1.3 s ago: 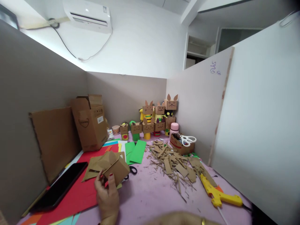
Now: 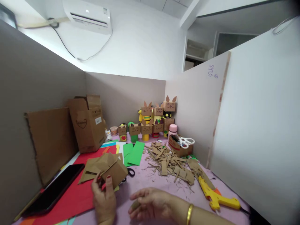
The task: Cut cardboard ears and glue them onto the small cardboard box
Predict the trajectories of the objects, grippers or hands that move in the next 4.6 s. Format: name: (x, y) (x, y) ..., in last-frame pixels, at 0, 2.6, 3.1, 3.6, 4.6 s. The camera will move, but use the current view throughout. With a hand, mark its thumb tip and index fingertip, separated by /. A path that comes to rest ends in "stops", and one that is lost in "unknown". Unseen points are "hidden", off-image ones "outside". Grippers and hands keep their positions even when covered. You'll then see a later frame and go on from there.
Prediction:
small cardboard box with ears: (114, 172) (142, 193) (135, 191) (109, 175) (115, 176)
left hand: (109, 176)/(101, 172) (129, 221)/(124, 184) (119, 208)/(115, 183) (95, 186)/(92, 175) (103, 184)/(98, 174)

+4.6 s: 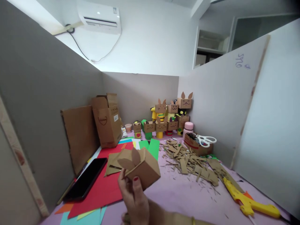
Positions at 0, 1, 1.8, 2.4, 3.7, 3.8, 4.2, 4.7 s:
small cardboard box with ears: (142, 169) (128, 166) (142, 166) (142, 166) (162, 174) (165, 175) (164, 176) (165, 177)
left hand: (133, 175)/(125, 166) (129, 171)/(115, 167) (142, 171)/(128, 164) (140, 170)/(127, 165) (157, 178)/(147, 165) (159, 180)/(149, 165) (159, 182)/(154, 167) (156, 182)/(148, 170)
right hand: (135, 204)/(129, 196) (141, 218)/(134, 193) (205, 182)/(204, 188) (195, 181)/(193, 180) (172, 189)/(169, 161) (169, 188)/(168, 162) (168, 187)/(166, 166) (171, 189)/(170, 166)

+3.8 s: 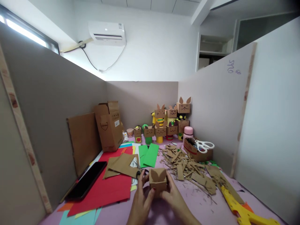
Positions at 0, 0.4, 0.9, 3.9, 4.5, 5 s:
black-handled scissors: (140, 172) (140, 172) (140, 172) (140, 170) (127, 167) (124, 169)
left hand: (151, 186)/(143, 171) (152, 188)/(149, 173) (148, 188)/(142, 175) (134, 181)/(138, 171) (123, 171)/(122, 166) (153, 188)/(150, 176)
right hand: (160, 194)/(162, 168) (159, 193)/(160, 172) (165, 196)/(166, 173) (157, 193)/(161, 176) (162, 192)/(164, 174) (162, 196)/(165, 175)

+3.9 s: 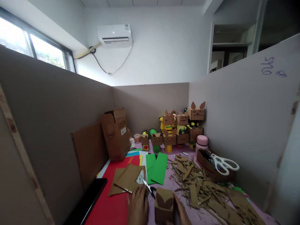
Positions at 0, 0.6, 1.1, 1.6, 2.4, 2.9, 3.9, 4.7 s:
small cardboard box with ears: (164, 205) (168, 203) (169, 202) (170, 203) (169, 206) (169, 208) (162, 209) (166, 212)
black-handled scissors: (149, 187) (134, 184) (131, 188) stops
left hand: (143, 200)/(147, 187) (131, 189)/(129, 181) (164, 214)/(160, 195) (162, 212)/(157, 194) (166, 217)/(160, 191) (159, 212)/(158, 192) (156, 208)/(156, 194) (158, 212)/(157, 196)
right hand: (169, 218)/(172, 196) (174, 218)/(175, 193) (174, 223)/(176, 196) (173, 224)/(175, 196) (178, 218)/(178, 191) (178, 218)/(176, 195) (176, 224)/(176, 197) (179, 214)/(175, 196)

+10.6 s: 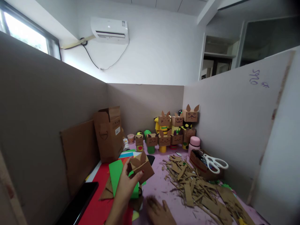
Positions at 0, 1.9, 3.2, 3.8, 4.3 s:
small cardboard box with ears: (142, 168) (145, 169) (156, 176) stops
left hand: (141, 169)/(133, 157) (146, 171)/(138, 160) (152, 183)/(149, 171) unknown
right hand: outside/(142, 205) (151, 179)/(150, 170) (162, 186)/(158, 174) (178, 196)/(172, 192) outside/(192, 213)

